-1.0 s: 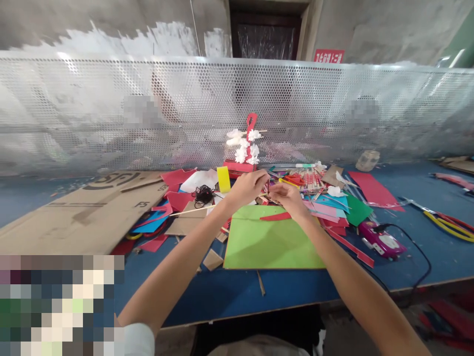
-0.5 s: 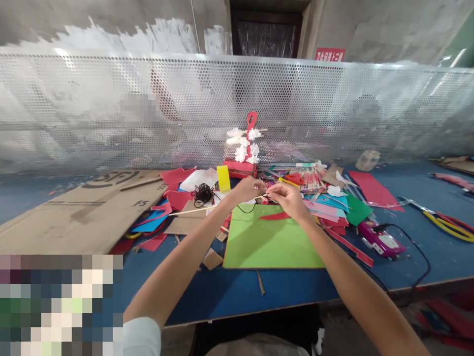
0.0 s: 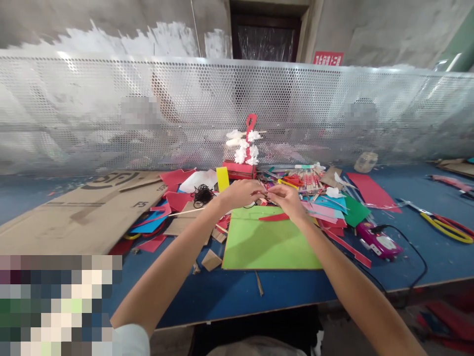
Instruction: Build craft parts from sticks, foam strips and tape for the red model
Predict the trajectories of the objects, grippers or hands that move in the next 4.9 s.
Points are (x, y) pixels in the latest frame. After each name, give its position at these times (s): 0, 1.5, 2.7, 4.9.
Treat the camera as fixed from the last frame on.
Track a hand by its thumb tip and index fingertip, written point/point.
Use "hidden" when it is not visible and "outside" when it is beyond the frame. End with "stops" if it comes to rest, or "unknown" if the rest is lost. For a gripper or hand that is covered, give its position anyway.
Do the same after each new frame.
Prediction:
black cord bundle: (203, 195) (201, 197) (203, 197) (222, 203)
long thin wooden stick: (207, 208) (207, 207) (213, 208) (179, 209)
left hand: (263, 195)/(265, 195) (266, 189)/(268, 190) (268, 194)/(270, 188) (247, 162)/(247, 157)
right hand: (267, 195)/(268, 192) (268, 196)/(269, 192) (270, 194)/(272, 189) (221, 202)/(222, 197)

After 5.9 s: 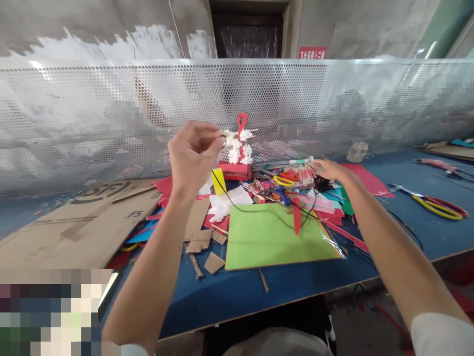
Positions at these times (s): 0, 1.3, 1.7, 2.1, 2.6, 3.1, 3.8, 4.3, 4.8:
black cord bundle: (321, 184) (320, 184) (308, 155) (239, 137) (201, 207) (202, 207) stops
long thin wooden stick: (328, 236) (201, 278) (226, 278) (277, 242) (272, 194) (308, 198) (336, 181) (303, 183) (306, 199)
left hand: (224, 140)/(219, 132) (224, 177)/(219, 172) (222, 193)/(220, 186) (216, 196)/(212, 193) (233, 197)/(228, 197) (258, 219)/(255, 203) (175, 209)/(171, 203) (249, 201)/(244, 186) (252, 202)/(251, 203)
right hand: (316, 173)/(311, 167) (316, 186)/(314, 183) (307, 150)/(302, 149) (240, 142)/(236, 137) (238, 204)/(234, 191) (244, 192)/(243, 193) (268, 170)/(265, 173) (251, 191)/(249, 194) (252, 197)/(247, 199)

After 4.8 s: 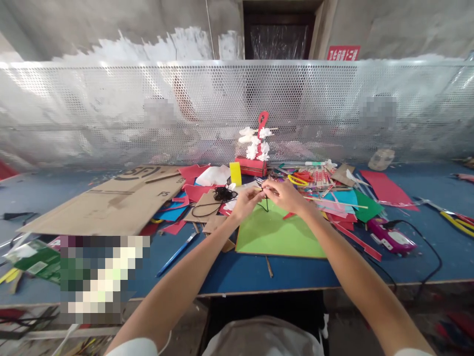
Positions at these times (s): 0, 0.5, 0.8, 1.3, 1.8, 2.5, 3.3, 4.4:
left hand: (266, 195)/(264, 196) (264, 195)/(265, 200) (265, 197)/(266, 202) (268, 201)/(266, 189) (270, 207)/(270, 198) (257, 212)/(252, 219) (239, 205)/(239, 208) (261, 189)/(260, 189)

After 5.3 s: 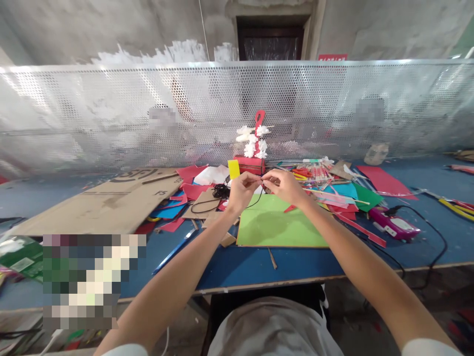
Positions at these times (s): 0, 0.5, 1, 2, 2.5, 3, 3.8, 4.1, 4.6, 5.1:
long thin wooden stick: (317, 193) (317, 192) (318, 193) (321, 193) (323, 196) (330, 188) (324, 188) (334, 185) (326, 193) (321, 193)
left hand: (264, 182)/(260, 181) (265, 184)/(258, 177) (272, 193)/(266, 191) (267, 189)/(268, 192) (269, 191)/(269, 195) (264, 184)/(257, 192) (264, 190)/(260, 196) (265, 187)/(260, 194) (268, 196)/(268, 199) (267, 194)/(262, 201)
right hand: (265, 182)/(262, 182) (263, 184)/(264, 185) (266, 184)/(268, 186) (267, 187)/(268, 188) (269, 181)/(269, 184) (267, 195)/(267, 195) (268, 192)/(266, 191) (268, 194)/(267, 194) (270, 186)/(269, 187) (266, 191)/(264, 191)

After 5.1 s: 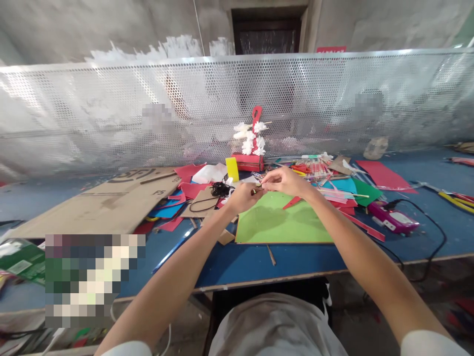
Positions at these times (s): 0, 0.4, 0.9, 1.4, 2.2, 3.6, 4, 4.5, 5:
long thin wooden stick: (318, 189) (322, 190) (337, 186) (323, 190) (323, 187) (328, 189) (333, 177) (322, 186) (330, 180)
left hand: (265, 191)/(260, 198) (265, 191)/(260, 199) (261, 188)/(261, 191) (263, 190)/(262, 197) (260, 192)/(262, 196) (264, 195)/(261, 198) (258, 189)/(254, 194) stops

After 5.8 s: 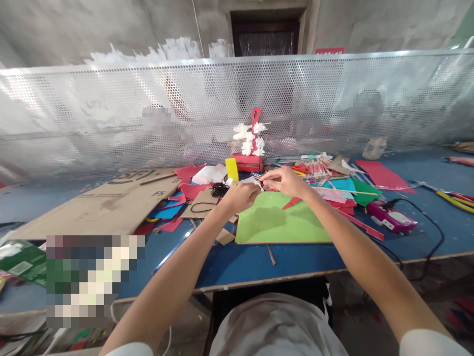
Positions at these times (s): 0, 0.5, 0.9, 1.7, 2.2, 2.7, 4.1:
long thin wooden stick: (321, 189) (334, 182) (322, 188) (323, 192) (335, 178) (322, 189) (323, 187)

